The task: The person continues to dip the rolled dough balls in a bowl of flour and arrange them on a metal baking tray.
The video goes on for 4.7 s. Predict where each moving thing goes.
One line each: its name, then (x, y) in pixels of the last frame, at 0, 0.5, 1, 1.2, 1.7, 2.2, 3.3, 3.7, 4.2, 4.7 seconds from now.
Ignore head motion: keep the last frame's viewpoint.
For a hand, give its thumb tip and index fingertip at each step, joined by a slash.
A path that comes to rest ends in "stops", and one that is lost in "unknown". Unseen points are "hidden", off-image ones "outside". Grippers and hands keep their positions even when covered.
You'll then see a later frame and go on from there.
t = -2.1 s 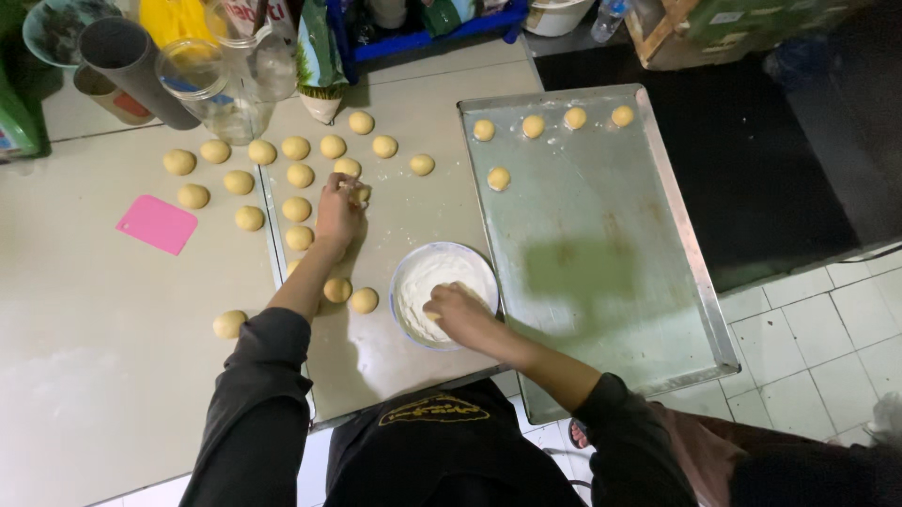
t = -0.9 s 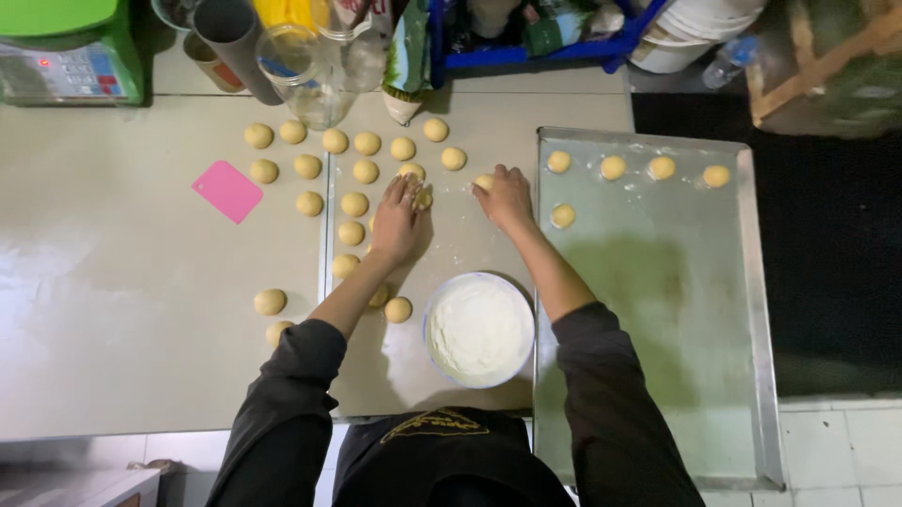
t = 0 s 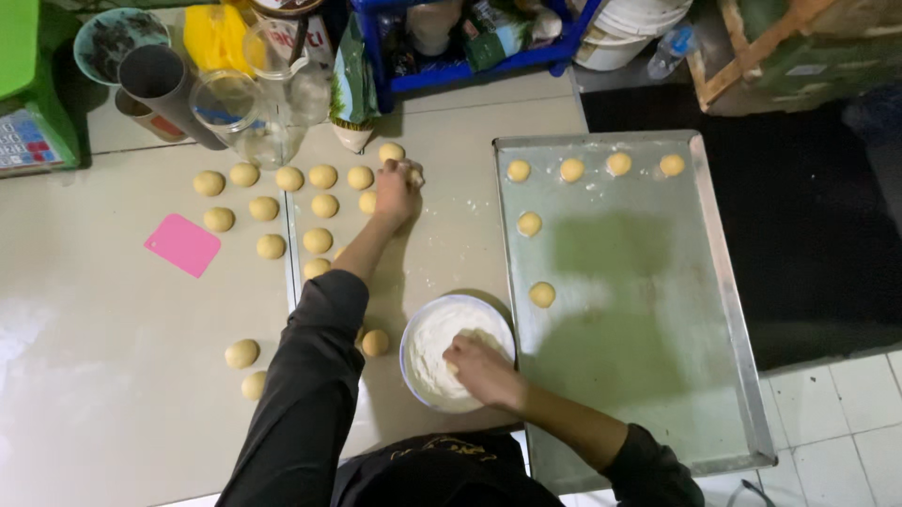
yellow dough ball: (452, 365) (456, 350) (553, 362) stops
yellow dough ball: (413, 176) (417, 290) (460, 352) (457, 355) (451, 362) (451, 357) (558, 428) stops
yellow dough ball: (390, 154) (390, 154) (390, 154) (390, 154) (390, 154) (390, 154) (390, 154) (390, 154) (403, 139) (448, 342)
left hand: (416, 179)/(408, 169) (423, 304)/(424, 275) (452, 367)/(462, 349) (454, 369)/(477, 341) (395, 358)/(386, 335) (321, 374)/(313, 354) (335, 314)/(325, 291) (368, 208)/(357, 187) (372, 181)/(361, 166) (373, 186)/(369, 175)
right hand: (457, 375)/(446, 364) (460, 361)/(451, 346) (546, 372)/(552, 349) (540, 380)/(550, 355) (449, 375)/(436, 358) (450, 366)/(442, 353) (562, 367)/(572, 384) (410, 179)/(407, 155) (397, 140)/(397, 130) (442, 353)/(429, 337)

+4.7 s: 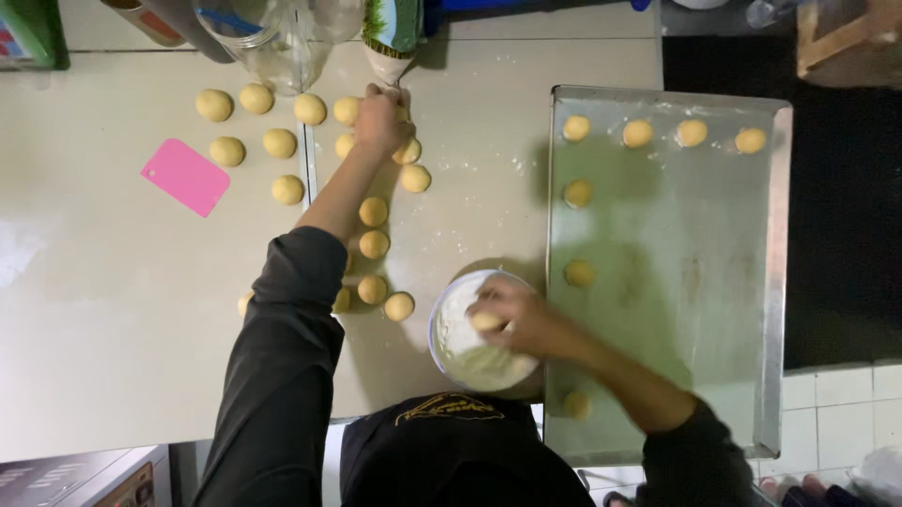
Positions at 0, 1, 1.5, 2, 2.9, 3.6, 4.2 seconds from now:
yellow dough ball: (486, 320) (527, 331) (643, 193) (636, 192) stops
yellow dough ball: (399, 111) (487, 308) (487, 314) (487, 321) (482, 278) (677, 189) (689, 189)
bowl of flour: (485, 330) (485, 330) (485, 330) (491, 330) (506, 302) stops
left hand: (407, 124)/(403, 109) (478, 329)/(490, 313) (492, 350)/(508, 325) (420, 317)/(400, 323) (393, 316)/(377, 290) (386, 283)/(375, 263) (382, 283)/(376, 263)
right hand: (481, 333)/(469, 315) (518, 348)/(514, 324) (637, 197)/(653, 183) (527, 315)/(532, 285) (478, 294)/(470, 285) (675, 194)/(689, 175) (681, 187)/(688, 170)

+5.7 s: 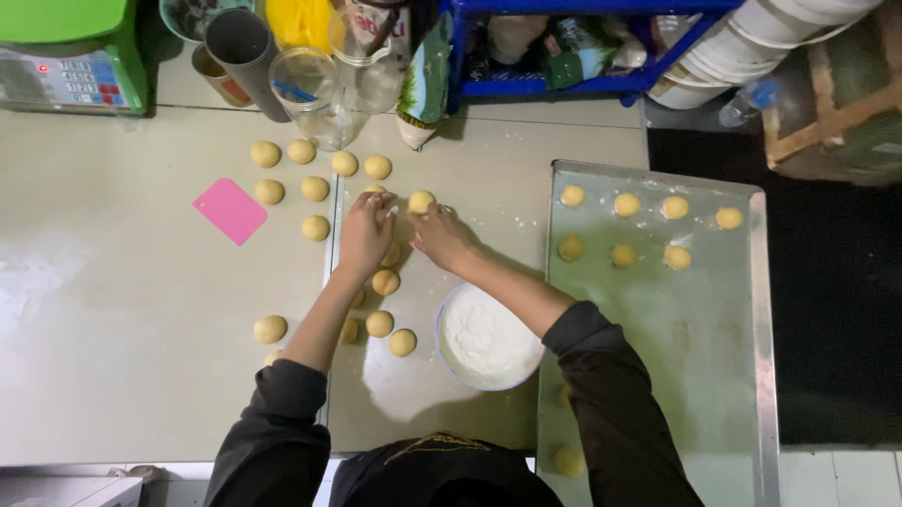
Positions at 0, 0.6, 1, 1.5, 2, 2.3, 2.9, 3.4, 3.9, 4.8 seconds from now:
yellow dough ball: (421, 203) (429, 196) (412, 196) (482, 290) (491, 336) (482, 336) (487, 342) (661, 275) (727, 260) (730, 274)
left hand: (394, 211)/(395, 198) (429, 219)/(430, 195) (418, 197)/(420, 189) (492, 301)/(503, 287) (486, 323)/(496, 305) (446, 328)/(448, 304) (461, 307)/(452, 277) (460, 285)/(461, 274) (455, 288)/(455, 274) (388, 292)/(378, 268)
right hand: (414, 241)/(412, 220) (483, 234)/(477, 215) (498, 254)/(496, 232) (531, 311)/(529, 298) (509, 339)/(500, 324) (479, 347)/(475, 328) (491, 352)/(478, 335) (657, 286)/(672, 266) (713, 268)/(741, 252) (421, 256)/(407, 234)

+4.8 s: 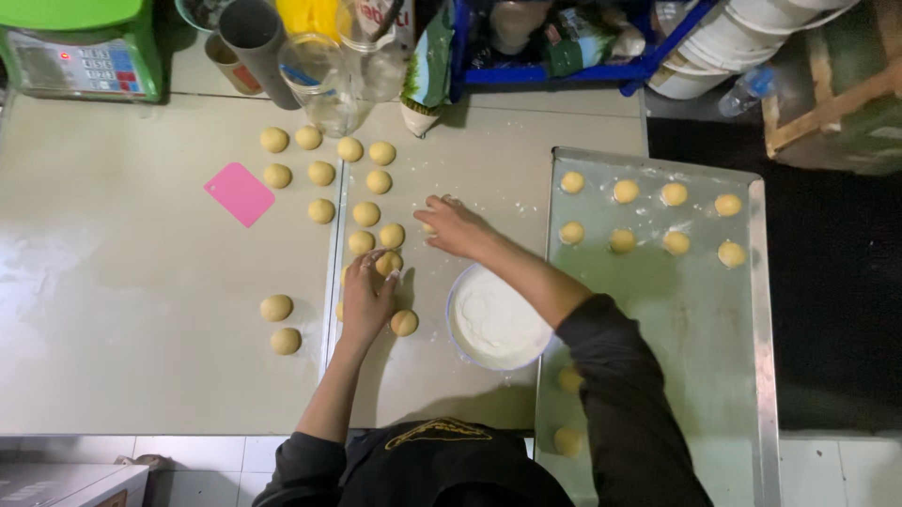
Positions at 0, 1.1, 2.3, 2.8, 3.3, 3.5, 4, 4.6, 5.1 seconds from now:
yellow dough ball: (428, 227) (502, 310) (627, 309) stops
yellow dough ball: (392, 235) (392, 235) (392, 235) (392, 235) (393, 236) (395, 234) (468, 266) (484, 297) (501, 320)
yellow dough ball: (361, 242) (361, 242) (361, 242) (361, 242) (366, 241) (370, 241) (368, 242) (350, 230) (460, 296)
left hand: (396, 273)/(387, 250) (434, 299)/(427, 270) (424, 290)/(420, 266) (373, 257)/(364, 234) (378, 259)/(356, 229) (377, 258)/(363, 230) (379, 255)/(361, 232) (364, 229)/(347, 224) (462, 319)/(466, 283)
right hand: (428, 241)/(415, 220) (502, 324)/(492, 317) (618, 315)/(626, 300) (627, 301)/(637, 283) (385, 246)/(396, 218) (383, 249)/(383, 226) (469, 278)/(464, 250) (479, 308)/(477, 291) (501, 332)/(497, 318)

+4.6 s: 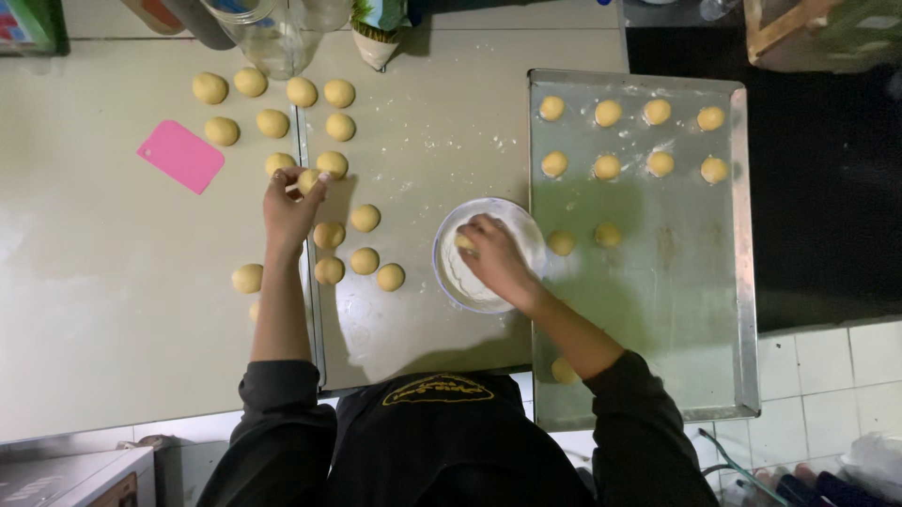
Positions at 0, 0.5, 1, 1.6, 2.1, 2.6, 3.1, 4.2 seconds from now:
yellow dough ball: (465, 239) (484, 261) (615, 228) (663, 231) stops
yellow dough ball: (310, 182) (441, 241) (463, 248) (484, 255) (458, 271) (478, 270) (693, 225) (712, 233)
yellow dough ball: (365, 217) (365, 217) (365, 217) (365, 217) (365, 217) (365, 217) (368, 216) (489, 257)
left hand: (326, 179)/(306, 175) (445, 264)/(445, 226) (472, 271)/(488, 245) (437, 249)/(425, 240) (441, 269)/(433, 269) (446, 268)/(437, 260) (373, 230)/(364, 211) (489, 277)/(500, 231)
right hand: (461, 251)/(457, 233) (486, 273)/(480, 259) (612, 237)/(622, 216) (527, 251)/(532, 231) (452, 282)/(444, 269) (472, 282)/(462, 270) (717, 221)/(712, 215) (523, 263)/(516, 243)

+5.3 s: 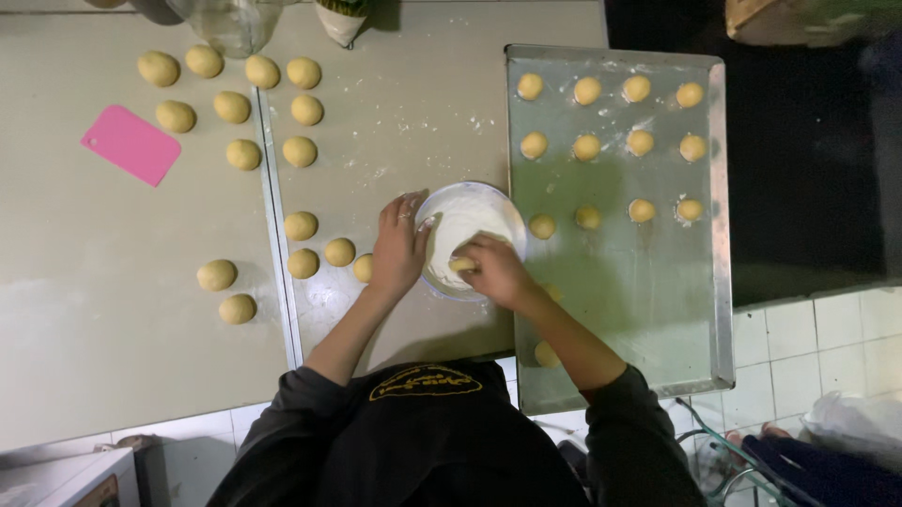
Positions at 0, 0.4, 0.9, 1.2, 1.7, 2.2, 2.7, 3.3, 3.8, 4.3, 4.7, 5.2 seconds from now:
yellow dough ball: (543, 227) (543, 227) (543, 227) (540, 221) (535, 205) stops
yellow dough ball: (551, 294) (551, 294) (551, 294) (551, 294) (551, 294) (543, 284) (542, 273) stops
yellow dough ball: (547, 353) (547, 353) (547, 353) (547, 353) (547, 353) (547, 353) (549, 348) (543, 316) stops
yellow dough ball: (462, 262) (583, 268) (588, 272) (589, 273) (589, 273) (589, 273) (589, 273) (589, 267) (544, 383) stops
left hand: (432, 221)/(420, 194) (333, 236)/(322, 213) (279, 260)/(266, 232) (299, 257)/(288, 230) (306, 247)/(295, 221) (316, 258)/(307, 231) (297, 278)/(287, 254) (270, 301)/(259, 275) (307, 278)/(303, 255) (300, 272)/(293, 247) (295, 260)/(287, 234) (299, 237)/(291, 213)
right hand: (459, 273)/(453, 255) (585, 278)/(603, 251) (586, 267)/(603, 249) (532, 231)/(554, 209) (551, 229)/(569, 209) (533, 291)/(539, 271) (541, 357)/(548, 331) (577, 273)/(595, 250) (540, 397)/(543, 373) (541, 330)/(543, 312) (546, 141)/(562, 120) (567, 83)/(594, 61)

